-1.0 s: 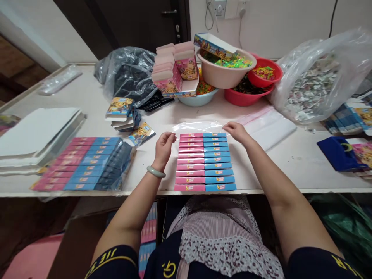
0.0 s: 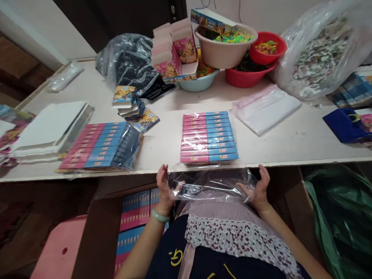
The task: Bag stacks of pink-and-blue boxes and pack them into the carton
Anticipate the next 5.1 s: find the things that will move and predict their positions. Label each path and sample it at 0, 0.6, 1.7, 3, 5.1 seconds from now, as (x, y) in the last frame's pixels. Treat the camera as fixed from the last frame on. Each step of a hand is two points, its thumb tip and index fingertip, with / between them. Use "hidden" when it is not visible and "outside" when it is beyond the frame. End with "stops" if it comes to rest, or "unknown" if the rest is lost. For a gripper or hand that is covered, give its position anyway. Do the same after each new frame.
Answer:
single clear plastic bag: (210, 161) (207, 155) (215, 162) (214, 179) (218, 173)
left hand: (182, 183)/(166, 173) (175, 161)/(175, 162) (185, 177)/(181, 176) (159, 196)/(168, 192) (155, 232)/(158, 226)
right hand: (238, 184)/(257, 173) (238, 159)/(235, 158) (243, 175)/(246, 170) (203, 205)/(193, 201) (275, 220)/(271, 209)

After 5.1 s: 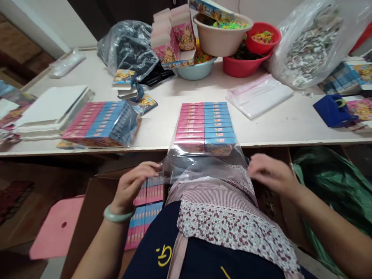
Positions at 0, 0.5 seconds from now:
single clear plastic bag: (205, 143) (207, 154)
left hand: (144, 184)/(147, 182) (169, 188)/(170, 185)
right hand: (253, 179)/(250, 172) (239, 177)/(235, 179)

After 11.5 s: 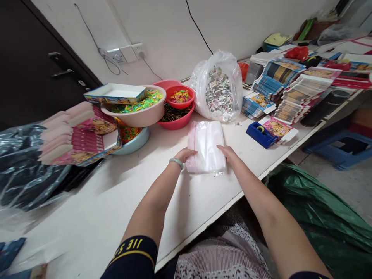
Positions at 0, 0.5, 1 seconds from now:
left hand: (199, 149)/(197, 149) (198, 140)/(197, 144) (201, 145)/(198, 140)

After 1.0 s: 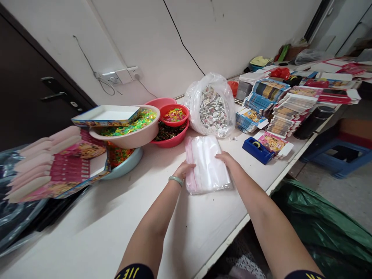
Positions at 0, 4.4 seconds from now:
stack of clear plastic bags: (207, 164) (207, 261)
left hand: (198, 165)/(195, 159) (207, 263)/(204, 232)
right hand: (214, 158)/(214, 155) outside/(330, 249)

